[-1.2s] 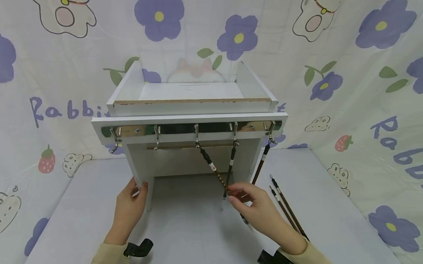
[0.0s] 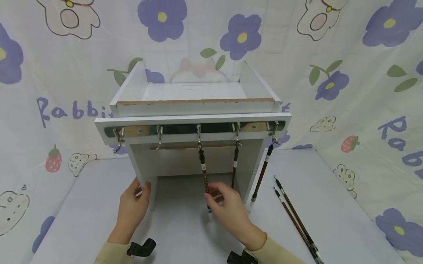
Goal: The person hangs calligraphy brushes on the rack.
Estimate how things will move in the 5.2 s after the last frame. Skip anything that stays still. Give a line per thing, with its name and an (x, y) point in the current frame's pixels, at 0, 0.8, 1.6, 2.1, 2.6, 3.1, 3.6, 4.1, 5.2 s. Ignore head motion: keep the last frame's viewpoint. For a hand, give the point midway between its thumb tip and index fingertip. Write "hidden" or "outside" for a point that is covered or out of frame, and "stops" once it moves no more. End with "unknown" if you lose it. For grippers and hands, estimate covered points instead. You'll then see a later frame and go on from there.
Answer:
right hand: (209, 186) (216, 190) (255, 197) (278, 198) (289, 198) (292, 198) (291, 202) stops

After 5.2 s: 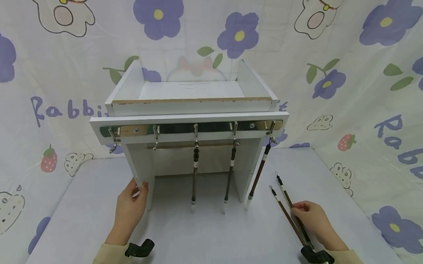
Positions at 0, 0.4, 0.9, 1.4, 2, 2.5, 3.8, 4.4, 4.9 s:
olive-brown calligraphy brush: (293, 209) (297, 205) (300, 196) (299, 192) (296, 185) (286, 186) (247, 188) (237, 189) (224, 193)
right hand: (288, 202) (291, 198) (292, 187) (291, 181) (288, 180) (280, 184) (247, 187) (238, 188) (227, 191)

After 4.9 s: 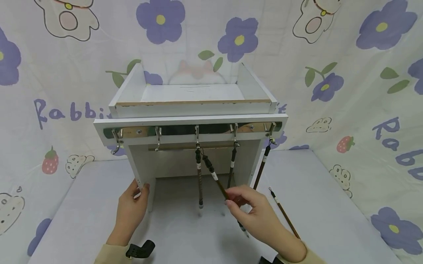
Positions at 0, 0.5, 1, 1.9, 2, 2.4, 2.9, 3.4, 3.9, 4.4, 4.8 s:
olive-brown calligraphy brush: (225, 194) (208, 195) (196, 193) (194, 188) (193, 188) (184, 190) (172, 183) (168, 183) stops
right hand: (228, 192) (214, 195) (202, 191) (199, 186) (199, 185) (191, 189) (180, 185) (178, 186) (179, 193) (199, 199) (217, 202)

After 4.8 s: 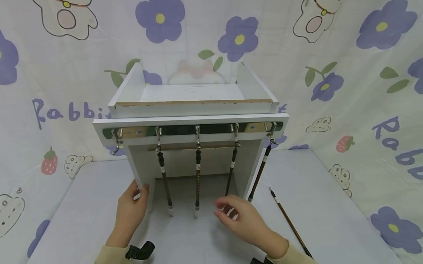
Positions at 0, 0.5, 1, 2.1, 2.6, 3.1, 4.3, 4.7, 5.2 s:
reddish-brown calligraphy brush: (290, 222) (290, 222) (290, 222) (290, 222) (290, 224) (291, 224) (294, 220) (296, 209) (298, 199)
right hand: (218, 202) (244, 204) (264, 201) (282, 207) (283, 212) (283, 213) (286, 210) (287, 198) (289, 189)

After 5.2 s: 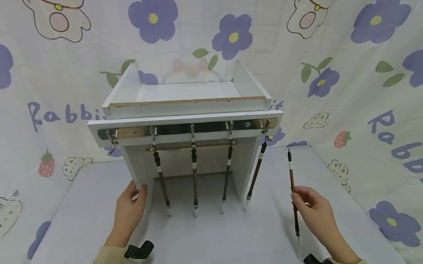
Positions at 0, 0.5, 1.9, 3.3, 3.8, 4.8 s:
reddish-brown calligraphy brush: (293, 195) (292, 186) (253, 191) (218, 191) (206, 192) (179, 189)
right hand: (287, 186) (286, 182) (253, 188) (220, 186) (209, 188) (186, 186)

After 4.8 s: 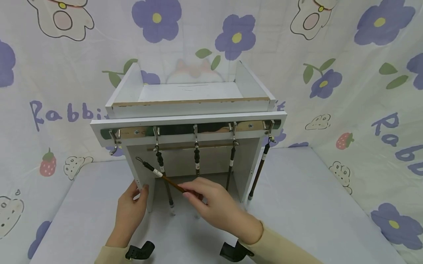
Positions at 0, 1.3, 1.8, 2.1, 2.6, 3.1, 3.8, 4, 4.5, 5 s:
reddish-brown calligraphy brush: (181, 189) (156, 191) (158, 188) (156, 187) (155, 192) (154, 193) (159, 190) (161, 190) (163, 189) (159, 191)
right hand: (188, 186) (165, 186) (166, 184) (165, 183) (163, 188) (163, 188) (167, 186) (170, 186) (185, 198) (186, 206)

